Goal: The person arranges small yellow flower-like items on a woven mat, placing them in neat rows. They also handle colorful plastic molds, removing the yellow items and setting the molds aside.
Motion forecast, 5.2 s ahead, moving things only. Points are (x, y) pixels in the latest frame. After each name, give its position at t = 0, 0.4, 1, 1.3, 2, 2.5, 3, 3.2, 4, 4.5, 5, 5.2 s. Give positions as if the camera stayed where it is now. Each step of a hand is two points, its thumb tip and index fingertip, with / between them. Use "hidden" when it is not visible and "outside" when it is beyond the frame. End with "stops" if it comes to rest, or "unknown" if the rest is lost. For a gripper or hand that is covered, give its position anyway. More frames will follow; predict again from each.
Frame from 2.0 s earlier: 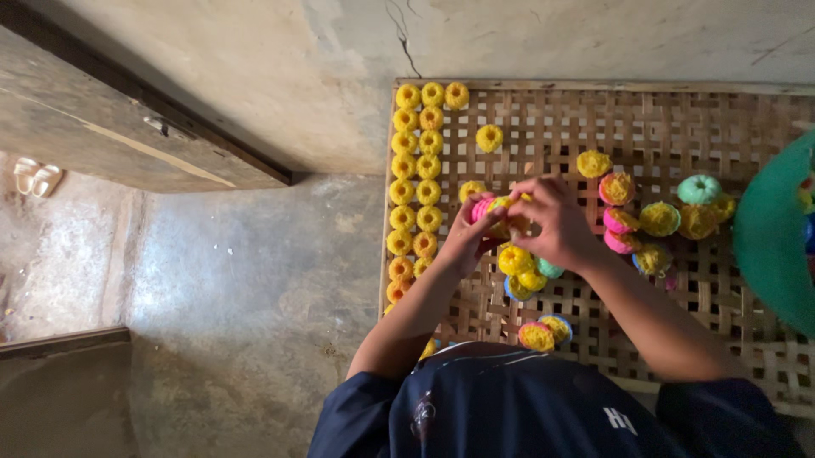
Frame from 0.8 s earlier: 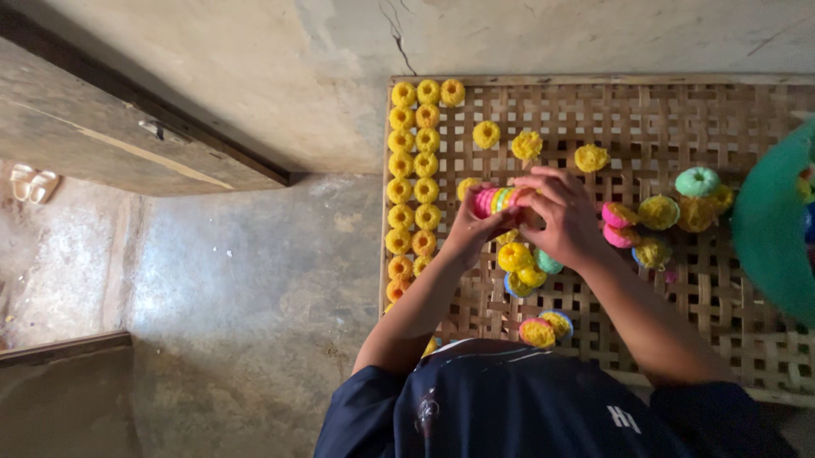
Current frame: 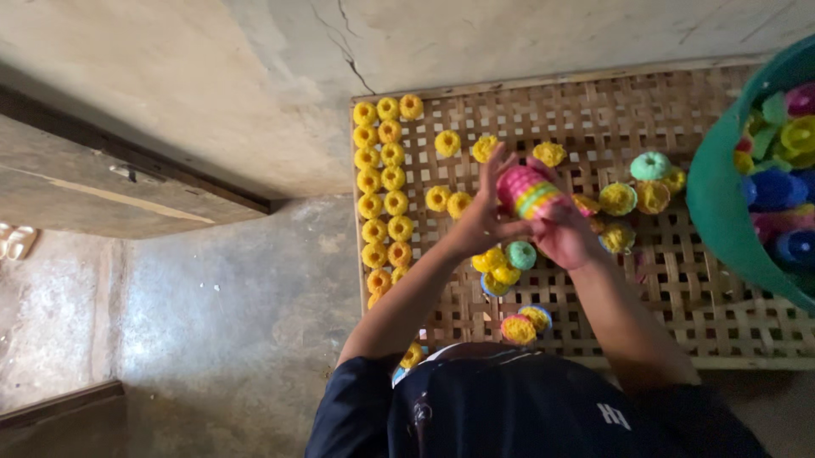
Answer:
stack of colorful plastic molds: (528, 193) (794, 144) hidden hidden hidden hidden hidden hidden hidden hidden hidden hidden
pink plastic mold: (548, 211) outside hidden hidden hidden hidden hidden hidden hidden hidden hidden hidden
mint green plastic mold: (521, 254) (518, 247) (481, 219) (447, 243) (459, 230) (452, 222) (447, 224) (444, 222) (433, 216) (409, 226) (436, 231) (448, 233)
yellow plastic mold: (486, 258) (486, 258) (486, 258) (484, 257) (470, 239) (466, 229) (454, 231) (469, 244) (438, 224) (418, 233) (425, 230) (429, 228)
yellow plastic mold: (506, 272) (506, 272) (506, 272) (506, 272) (506, 272) (506, 272) (497, 253) (478, 241) (438, 228) (419, 239) (427, 234) (430, 232)
blue plastic mold: (494, 285) (494, 285) (494, 285) (494, 285) (494, 285) (494, 285) (494, 285) (494, 285) (494, 285) (449, 259) (444, 248) (455, 241)
left hand: (537, 228)/(498, 146) (522, 266)/(523, 220) (467, 216)/(481, 197) (445, 235)/(447, 223) (465, 227)/(472, 217) (466, 226)/(463, 209) (461, 221)/(454, 209) (465, 223)/(483, 217) (441, 211)/(442, 200) (422, 216)/(416, 211) (442, 226)/(457, 214) (458, 225)/(466, 214)
right hand: (554, 215)/(543, 167) (737, 164)/(804, 144) (501, 232)/(503, 216) (485, 264)/(493, 236) (479, 239)/(483, 220) (494, 224)/(497, 215) (494, 267)/(490, 243) (497, 234)/(489, 212) (490, 210)/(490, 199) (456, 267)/(450, 237) (468, 251)/(466, 227) (473, 250)/(473, 238)

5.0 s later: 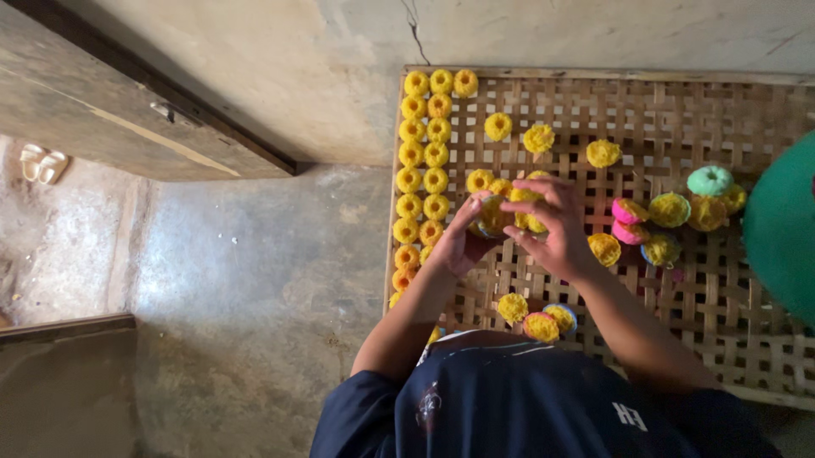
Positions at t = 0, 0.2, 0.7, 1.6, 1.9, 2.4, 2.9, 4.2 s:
mint green plastic mold: (469, 207) (482, 211) (463, 200) (506, 208) (488, 199) (497, 201) (498, 206) hidden
yellow plastic mold: (460, 204) (463, 204) (471, 202) (513, 208) (497, 199) (506, 202) (507, 206) hidden
yellow plastic mold: (465, 207) (469, 206) (478, 203) (519, 208) (504, 201) (513, 203) (514, 206) hidden
blue plastic mold: (492, 219) (501, 215) (489, 205) (528, 208) (515, 201) (523, 204) (525, 205) hidden
pink plastic mold: (629, 211) (629, 211) (611, 203) (534, 214) (518, 205) (524, 209) (525, 205) hidden
pink plastic mold: (630, 232) (630, 232) (630, 232) (630, 232) (630, 232) (545, 213) (538, 208) hidden
left hand: (476, 204)/(492, 195) (493, 205)/(501, 196) (478, 198)/(470, 185) (526, 214)/(520, 193) (516, 208)/(502, 186) (520, 208)/(504, 184) (526, 216)/(507, 182) (502, 124)/(493, 108)
right hand: (499, 233)/(502, 208) (503, 234)/(506, 221) (594, 209)/(614, 183) (529, 233)/(535, 213) (561, 197)/(561, 188) (533, 239)/(553, 187) (532, 226)/(541, 209) (522, 137)/(537, 140)

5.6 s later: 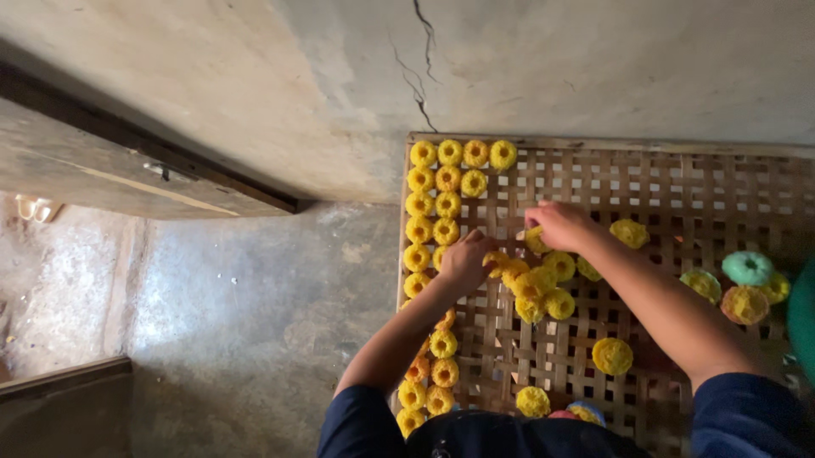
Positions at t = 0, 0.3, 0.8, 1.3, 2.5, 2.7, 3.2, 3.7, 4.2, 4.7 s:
yellow flower-shaped cake: (536, 238) (506, 190) (500, 188) stops
yellow flower-shaped cake: (494, 263) (495, 264) (472, 213) (473, 215) stops
yellow flower-shaped cake: (514, 272) (514, 272) (508, 276) (500, 218) stops
yellow flower-shaped cake: hidden hidden hidden hidden (482, 249) (476, 257) (491, 322) (482, 244) (477, 253) (471, 252)
yellow flower-shaped cake: hidden hidden hidden hidden (505, 239) (507, 252) (490, 241) (512, 253) (501, 255) (498, 255)
left hand: (495, 265)/(498, 246) (494, 264)/(489, 247) (469, 214)/(463, 203) (470, 213)/(464, 201) (477, 245)/(469, 232) (482, 256)/(476, 235) (493, 318)/(492, 296) (475, 241)/(469, 229) (475, 243)/(468, 238) (491, 329)/(494, 309)
right hand: (554, 230)/(536, 229) (508, 191)/(515, 179) (511, 274)/(506, 259) (501, 214)/(512, 200) (515, 235)/(518, 224) (518, 245)/(509, 235) (493, 239)/(491, 223) (510, 238)/(515, 225) (505, 241)/(511, 234) (552, 276)/(547, 253)

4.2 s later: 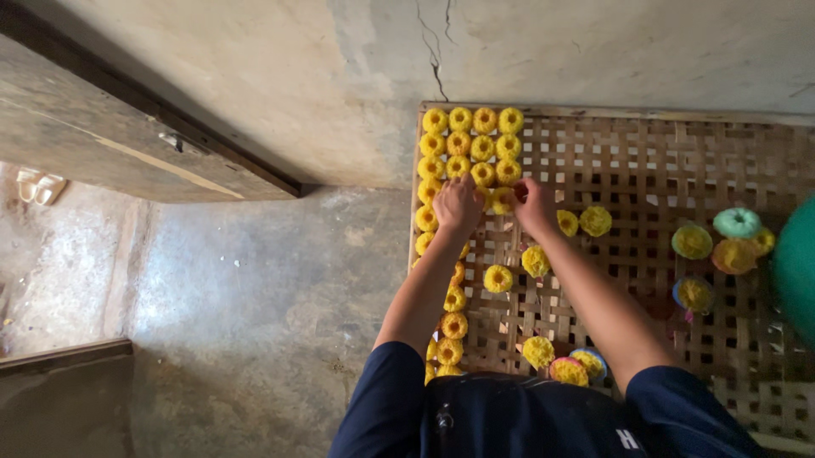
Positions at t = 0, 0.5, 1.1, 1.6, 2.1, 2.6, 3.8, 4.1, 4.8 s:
yellow flower-shaped cake: (498, 279) (496, 276) (480, 216) (483, 231) stops
yellow flower-shaped cake: (565, 223) (553, 218) (505, 220) (508, 233) stops
yellow flower-shaped cake: (536, 261) (536, 261) (536, 261) (530, 254) (492, 249) (486, 260) (493, 282) stops
yellow flower-shaped cake: (559, 249) (559, 249) (559, 249) (556, 251) (548, 251) (521, 254) (516, 281) stops
yellow flower-shaped cake: (537, 351) (537, 351) (537, 351) (537, 351) (537, 351) (537, 351) (537, 351) (522, 348) (476, 292)
yellow flower-shaped cake: (595, 221) (595, 221) (595, 221) (595, 221) (595, 221) (595, 221) (595, 221) (595, 221) (506, 286)
left hand: (478, 191)/(472, 187) (494, 276)/(497, 257) (476, 214)/(470, 204) (517, 251)/(517, 231) (493, 262)/(493, 233) (479, 255)/(485, 240) (519, 316)/(517, 294) (519, 343)/(517, 324) (474, 277)/(469, 261)
right hand: (507, 192)/(514, 185) (554, 222)/(549, 201) (504, 216)/(514, 210) (562, 245)/(548, 228) (548, 247)/(558, 232) (522, 248)/(531, 236) (571, 286)/(573, 278) (564, 255)/(563, 241) (512, 263)/(519, 253)

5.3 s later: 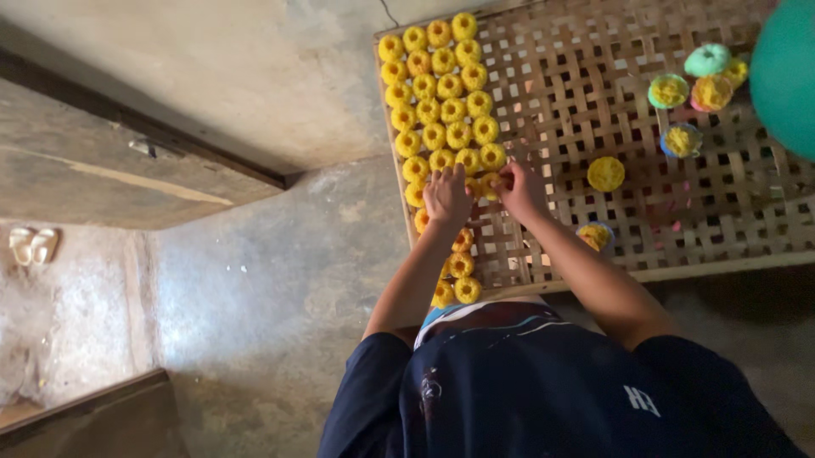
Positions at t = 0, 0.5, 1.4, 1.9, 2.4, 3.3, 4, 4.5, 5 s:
yellow plastic mold: (605, 173) (596, 175) (501, 217) (466, 225) (476, 224) (483, 226) (476, 219) (467, 222) (476, 228)
blue plastic mold: (596, 237) (596, 237) (596, 237) (596, 237) (560, 230) (494, 217) (491, 221) (480, 227) (488, 218)
pink plastic mold: (587, 242) (587, 242) (587, 242) (587, 242) (585, 244) (584, 181) (596, 145) stops
yellow flower-shaped cake: (472, 187) (480, 195) (485, 197) stops
yellow flower-shaped cake: (492, 186) (523, 202) stops
yellow flower-shaped cake: hidden hidden (515, 206) (500, 218) (486, 208) hidden hidden hidden hidden
yellow flower-shaped cake: hidden hidden hidden hidden hidden (493, 214) (511, 212) (508, 195) (503, 200)
left hand: (468, 190)/(461, 175) (490, 192)/(489, 178) (487, 200)/(500, 193) (457, 202)/(464, 196) (467, 205)/(476, 200) (469, 201)/(489, 194) (489, 214)/(485, 202) (478, 215)/(474, 207) (472, 202)/(477, 196)
right hand: (492, 182)/(503, 175) (571, 186)/(592, 147) (541, 200)/(531, 197) (502, 216)/(513, 206) (573, 250)/(566, 216) (552, 193)/(563, 160) (532, 207)/(517, 202) (511, 196)/(520, 185) (501, 201)/(514, 170)

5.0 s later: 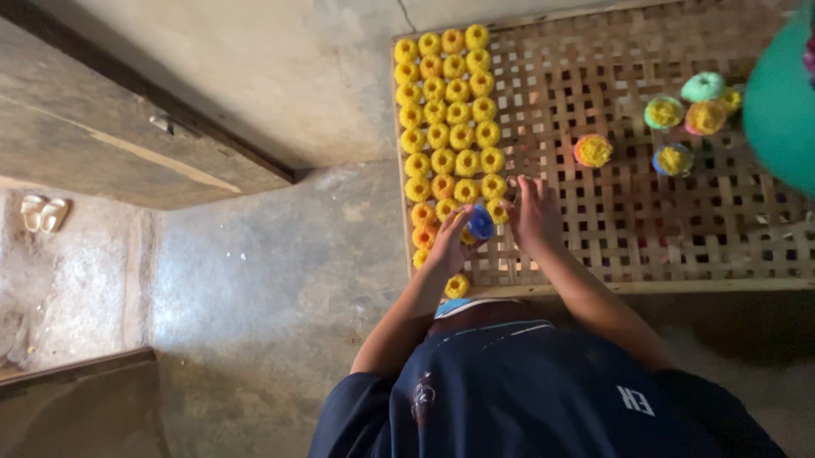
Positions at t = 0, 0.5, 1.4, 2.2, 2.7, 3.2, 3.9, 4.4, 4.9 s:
yellow plastic mold: (467, 232) (780, 80) hidden hidden hidden hidden hidden hidden hidden
blue plastic mold: (480, 223) (796, 98) hidden hidden hidden hidden hidden hidden hidden
pink plastic mold: (592, 151) (592, 151) (592, 151) (592, 151) (592, 151) (520, 186) (470, 239) (476, 240) (477, 234)
blue plastic mold: (672, 160) (672, 160) (484, 224) (429, 222) (430, 227) (459, 239) (465, 234) (468, 236) (470, 230)
yellow flower-shaped cake: (499, 210) (467, 201) hidden hidden hidden hidden hidden hidden hidden
yellow flower-shaped cake: hidden hidden (499, 230) (498, 237) (487, 242) (487, 243) hidden hidden hidden
yellow flower-shaped cake: hidden hidden hidden (602, 152) (602, 152) (548, 175) (497, 232) (498, 227) (504, 223)
left hand: (468, 209)/(474, 205) (521, 212)/(533, 209) (473, 217)/(494, 205) (450, 213)/(447, 204) (445, 218)/(445, 208) (456, 215)/(476, 213) (479, 220)/(488, 215) (483, 219)/(489, 217) (490, 214)/(488, 210)
right hand: (497, 211)/(513, 182) (705, 132)/(812, 93) (492, 238)/(488, 218) (504, 233)/(515, 214) (491, 245)/(504, 232) (527, 197)/(541, 154) (510, 229)/(509, 218) (510, 229)/(508, 220) (512, 220)/(511, 216)

